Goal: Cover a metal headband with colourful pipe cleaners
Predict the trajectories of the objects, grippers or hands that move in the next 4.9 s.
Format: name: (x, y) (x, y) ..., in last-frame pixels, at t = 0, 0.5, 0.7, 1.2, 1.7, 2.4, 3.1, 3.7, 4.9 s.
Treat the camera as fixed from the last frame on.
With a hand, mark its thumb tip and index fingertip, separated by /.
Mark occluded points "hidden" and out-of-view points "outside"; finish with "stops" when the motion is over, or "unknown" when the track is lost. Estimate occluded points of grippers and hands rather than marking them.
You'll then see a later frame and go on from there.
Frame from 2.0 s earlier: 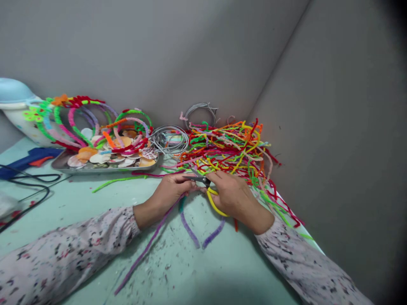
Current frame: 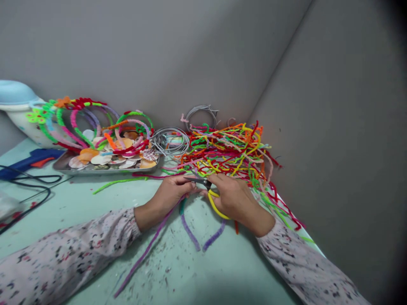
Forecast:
yellow-handled scissors: (210, 188) (211, 188) (218, 179) (231, 183) (236, 187) (244, 194) (244, 194) (244, 194) (228, 182)
long purple pipe cleaner: (154, 237) (154, 237) (155, 237) (153, 235) (152, 237) (153, 234) (151, 235) (153, 233) (176, 230)
left hand: (197, 186)/(200, 183) (198, 185)/(199, 188) (198, 184)/(200, 180) (198, 180)/(198, 183) (202, 191)/(203, 194) (204, 190)/(201, 198) (203, 190)/(198, 199) (202, 187)/(203, 194) (196, 179)/(195, 176)
right hand: (207, 192)/(208, 183) (207, 191)/(208, 185) (212, 182)/(216, 175) (236, 184)/(231, 175) (207, 180)/(206, 182) (207, 178)/(207, 187) (206, 180)/(207, 187) (207, 180)/(206, 185) (239, 189)/(229, 178)

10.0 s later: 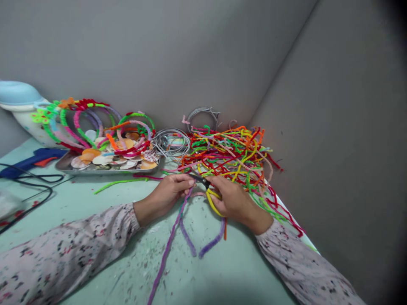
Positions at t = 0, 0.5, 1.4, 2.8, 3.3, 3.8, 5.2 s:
yellow-handled scissors: (209, 188) (208, 187) (207, 189) (206, 191) (221, 177) (233, 180) hidden
long purple pipe cleaner: (171, 237) (172, 237) (171, 238) (171, 239) (171, 238) (166, 238) (157, 228)
left hand: (197, 183)/(196, 185) (196, 185)/(198, 179) (196, 184)/(195, 185) (197, 185)/(194, 189) (197, 183)/(197, 180) (196, 181)/(195, 181) (202, 192)/(204, 194)
right hand: (211, 194)/(205, 180) (211, 195)/(206, 178) (209, 195)/(205, 180) (209, 197)/(204, 183) (221, 182)/(219, 169) (237, 180)/(232, 171) (212, 178)/(211, 182)

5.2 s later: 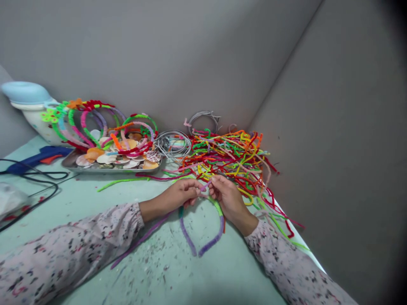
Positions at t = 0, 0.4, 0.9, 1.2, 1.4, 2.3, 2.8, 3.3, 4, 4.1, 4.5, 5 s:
long purple pipe cleaner: (158, 225) (160, 226) (162, 223) (164, 226) (164, 227) (151, 249) (165, 229) (165, 226) (151, 246) (141, 253) (163, 229) (168, 227)
left hand: (202, 192)/(204, 193) (203, 191)/(205, 193) (205, 191)/(204, 198) (206, 192)/(204, 199) (204, 192)/(204, 199) (203, 199)/(202, 201) (203, 193)/(203, 199) (201, 191)/(202, 197) (202, 197)/(202, 200) (201, 200)/(200, 199) (203, 187)/(203, 195) (204, 192)/(206, 198)
right hand: (212, 179)/(211, 182) (213, 179)/(213, 184) (216, 177)/(216, 180) (217, 176)/(220, 182) (216, 177)/(215, 180) (217, 175)/(222, 186) (218, 175)/(216, 176) (219, 176)/(221, 186) (217, 172)/(221, 187) (215, 173)/(221, 187) (228, 166)/(217, 178) (218, 175)/(212, 176)

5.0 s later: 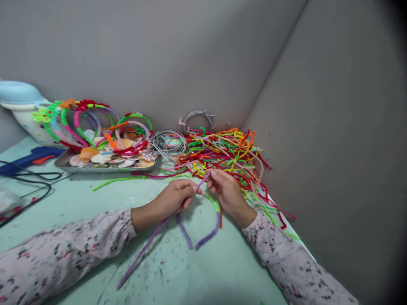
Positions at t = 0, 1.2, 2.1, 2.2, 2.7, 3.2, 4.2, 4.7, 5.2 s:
long purple pipe cleaner: (163, 223) (172, 213) (180, 209) (180, 209) (200, 192) (196, 191) (208, 183) stops
right hand: (212, 172)/(206, 173) (210, 172)/(209, 179) (208, 172)/(210, 182) (207, 172)/(209, 181) (215, 167)/(216, 177) (205, 177)/(200, 180) (217, 167)/(221, 180) (213, 171)/(209, 175) (214, 169)/(218, 181)

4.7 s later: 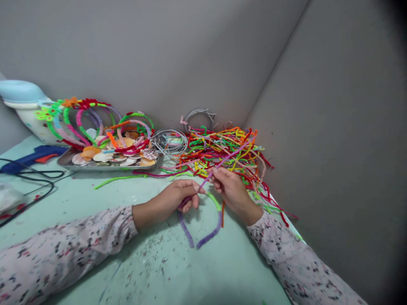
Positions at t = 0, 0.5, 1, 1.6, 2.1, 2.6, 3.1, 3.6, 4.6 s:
long purple pipe cleaner: (209, 178) (210, 180) (219, 172) (220, 170) (225, 163) (224, 158) (205, 147) (167, 155) (154, 169)
left hand: (203, 188)/(204, 195) (204, 188)/(206, 197) (205, 192)/(202, 197) (206, 193)/(205, 197) (206, 198)/(202, 198) (208, 204)/(209, 200) (201, 188)/(201, 186) (201, 185)/(201, 182) (192, 176)/(195, 175)
right hand: (215, 169)/(211, 174) (216, 168)/(220, 180) (222, 165)/(224, 174) (223, 164)/(218, 165) (221, 165)/(217, 169) (217, 165)/(211, 169) (235, 181)/(233, 175) (231, 180)/(225, 171) (221, 181)/(218, 162)

